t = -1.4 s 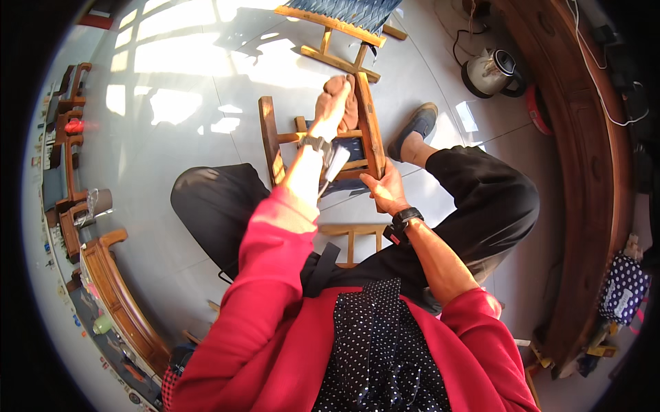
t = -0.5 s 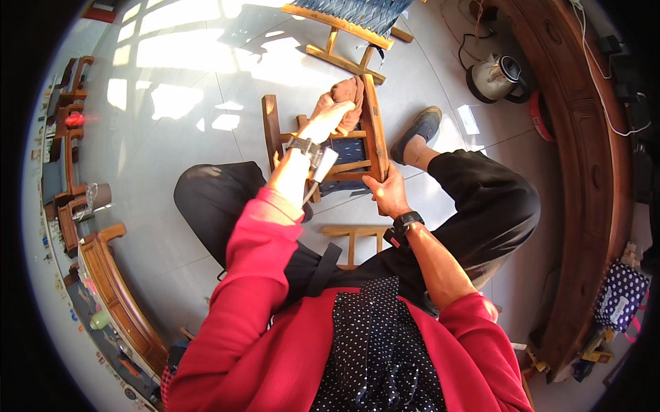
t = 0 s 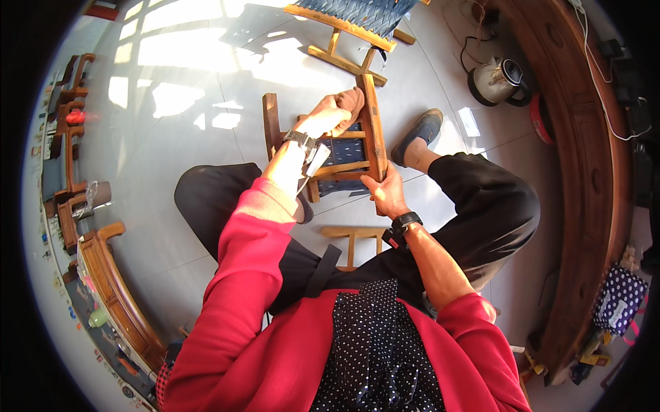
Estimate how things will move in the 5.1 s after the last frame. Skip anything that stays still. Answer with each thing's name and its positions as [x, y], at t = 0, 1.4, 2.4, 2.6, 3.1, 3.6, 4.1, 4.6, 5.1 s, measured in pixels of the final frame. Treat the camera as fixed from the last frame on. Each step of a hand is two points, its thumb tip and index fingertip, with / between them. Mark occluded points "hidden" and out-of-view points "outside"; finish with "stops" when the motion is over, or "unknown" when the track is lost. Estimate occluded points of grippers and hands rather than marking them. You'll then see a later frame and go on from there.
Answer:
brown cleaning cloth: [349, 105] [352, 102] [326, 135] [311, 151] [237, 168] [268, 177] [279, 176] [277, 169] [268, 165]
wooden folding stool with blue woven seat: [332, 144] [330, 143] [329, 153] [333, 150] [327, 151] [327, 151] [331, 148] [309, 148] [306, 145]
left hand: [348, 112]/[347, 108] [343, 112]/[351, 104] [304, 136]/[317, 127] [292, 152]/[302, 134] [243, 155]/[233, 162] [274, 166]/[269, 167] [286, 158]/[282, 160] [304, 164]/[283, 170] [300, 171]/[266, 174]
right hand: [362, 177]/[371, 166] [360, 174]/[369, 164] [360, 165]/[369, 157] [363, 163]/[377, 152] [322, 179]/[330, 167] [319, 167]/[324, 161] [370, 140]/[375, 149] [299, 204]/[320, 158] [321, 166]/[319, 162]

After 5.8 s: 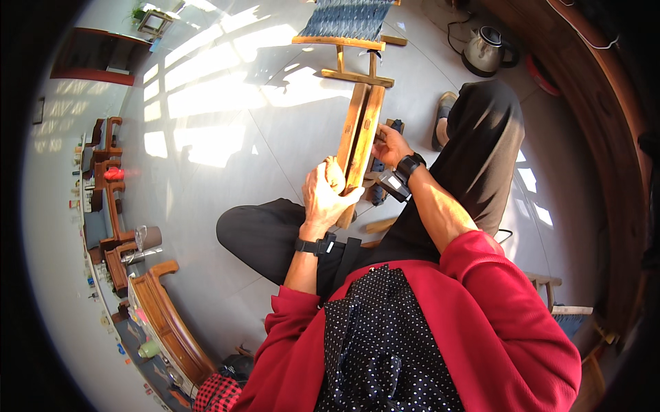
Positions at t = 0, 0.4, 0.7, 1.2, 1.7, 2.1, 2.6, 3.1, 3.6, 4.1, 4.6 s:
brown cleaning cloth: [333, 173] [317, 193] [303, 166] [348, 113] [368, 142] [378, 158] [363, 173] [357, 133] [360, 136] [368, 130] [343, 132]
wooden folding stool with blue woven seat: [366, 149] [375, 124] [379, 95] [353, 100] [373, 127] [365, 133] [372, 120] [373, 115] [378, 119] [380, 119] [361, 115]
left hand: [359, 189]/[328, 162] [327, 186]/[312, 172] [306, 153]/[302, 152] [360, 97]/[365, 90] [386, 150]/[380, 141] [382, 158]/[377, 153] [357, 163]/[355, 162] [360, 143]/[356, 134] [356, 141]/[355, 131] [369, 131]/[370, 129] [341, 136]/[342, 128]
right hand: [376, 120]/[367, 126] [367, 120]/[384, 108] [363, 132]/[384, 97] [364, 156]/[360, 115] [372, 142]/[383, 111] [394, 161]/[389, 113] [409, 141]/[403, 94] [414, 142]/[407, 97] [419, 146]/[413, 98] [418, 148]/[415, 101] [390, 127]/[393, 91]

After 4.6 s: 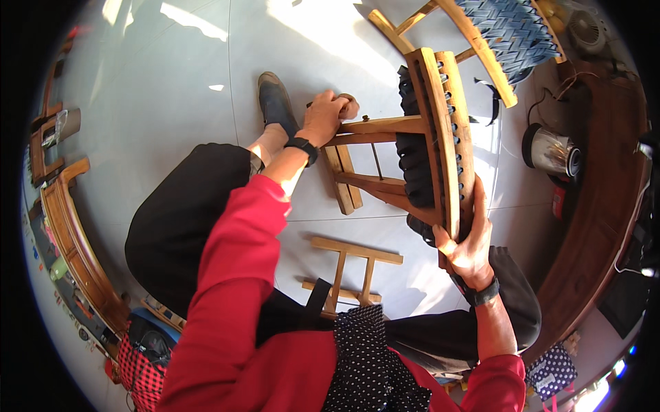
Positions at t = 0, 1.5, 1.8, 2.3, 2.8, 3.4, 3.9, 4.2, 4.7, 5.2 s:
brown cleaning cloth: [346, 106] [327, 90] [343, 113] [346, 118] [345, 117] [339, 106] [337, 104] [340, 104] [311, 108] [309, 102]
wooden folding stool with blue woven seat: [407, 154] [380, 154] [384, 158] [384, 159] [385, 159] [391, 157] [390, 157] [389, 157] [387, 158] [395, 151]
left hand: [341, 109]/[348, 99] [328, 101]/[331, 96] [336, 124]/[344, 115] [336, 127]/[350, 122] [337, 116]/[343, 116] [334, 116]/[343, 111] [331, 116]/[336, 105] [341, 109]/[342, 105] [349, 115]/[347, 112] [351, 98]/[349, 94]
right hand: [438, 226]/[473, 169] [418, 253]/[458, 189] [421, 252]/[461, 188] [422, 252]/[464, 186] [423, 253]/[464, 188] [429, 252]/[470, 186] [429, 252]/[469, 186] [427, 251]/[470, 186] [423, 254]/[468, 189] [421, 245]/[474, 184]

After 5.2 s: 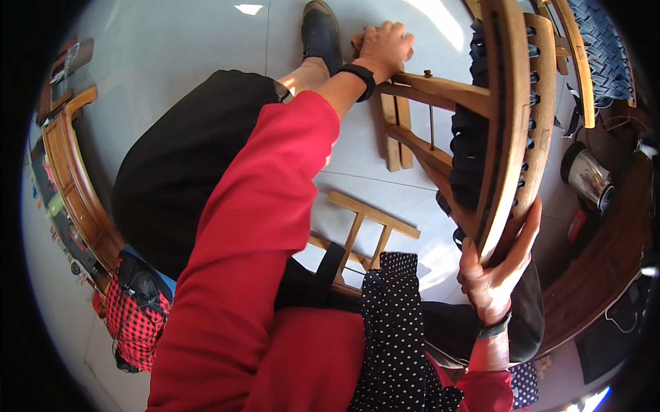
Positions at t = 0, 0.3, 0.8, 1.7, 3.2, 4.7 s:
brown cleaning cloth: [359, 43] [354, 46] [356, 43] [353, 38] [379, 41] [388, 91]
wooden folding stool with blue woven seat: [464, 126] [461, 124] [462, 121] [462, 117] [487, 114] [475, 111]
left hand: [409, 50]/[407, 46] [400, 54]/[399, 51] [400, 57]/[399, 52] [394, 51]/[394, 47] [387, 21]/[377, 10] [397, 76]/[396, 66]
right hand: [466, 240]/[536, 192] [466, 241]/[532, 191] [463, 240]/[533, 189] [463, 233]/[533, 180] [497, 222]/[561, 168] [484, 229]/[549, 166]

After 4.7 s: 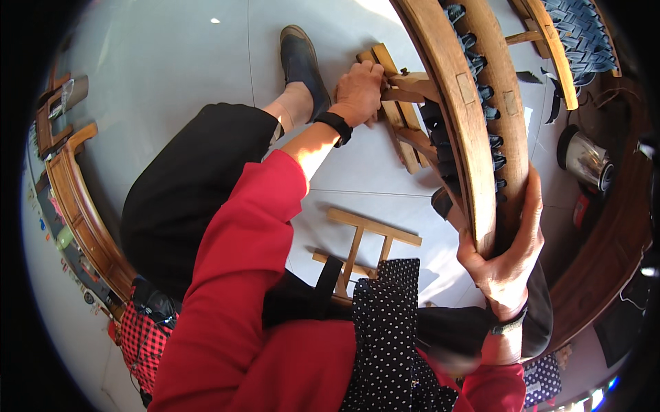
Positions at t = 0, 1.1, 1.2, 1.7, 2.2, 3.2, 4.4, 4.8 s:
brown cleaning cloth: [371, 105] [361, 96] [362, 86] [361, 89] [346, 54] [397, 111] [390, 114] [393, 115]
left hand: [378, 88]/[376, 79] [374, 69]/[369, 61] [366, 52]/[359, 47] [370, 52]/[368, 47] [344, 40]/[336, 37] [393, 122]/[394, 105] [382, 118]/[392, 96] [385, 119]/[395, 98]

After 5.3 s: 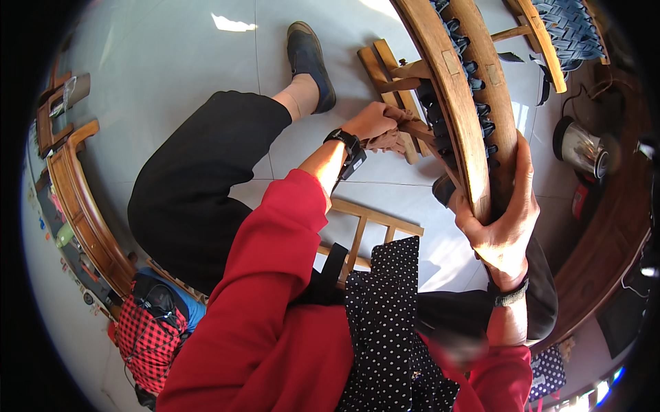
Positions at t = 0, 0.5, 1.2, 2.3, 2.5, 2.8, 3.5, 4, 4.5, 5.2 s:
brown cleaning cloth: [388, 134] [382, 142] [390, 132] [392, 108] [386, 114] [394, 109] [381, 152] [387, 158] [371, 195] [353, 142]
wooden folding stool with blue woven seat: [440, 101] [440, 100] [438, 102] [434, 103] [436, 103] [436, 103] [445, 116] [476, 172] [485, 184] [487, 188]
left hand: [395, 127]/[404, 127] [386, 127]/[393, 124] [391, 125]/[398, 117] [395, 111]/[383, 102] [387, 99]/[376, 95] [395, 112]/[383, 102] [378, 130]/[375, 122] [383, 150]/[392, 135] [380, 187]/[393, 166] [318, 109]/[368, 112]
right hand: [468, 197]/[516, 131] [469, 199]/[519, 133] [468, 201]/[517, 134] [458, 202]/[513, 133] [463, 203]/[515, 133] [459, 205]/[515, 139] [450, 180]/[508, 134] [455, 210]/[516, 182] [469, 215]/[520, 193] [457, 239]/[518, 202]

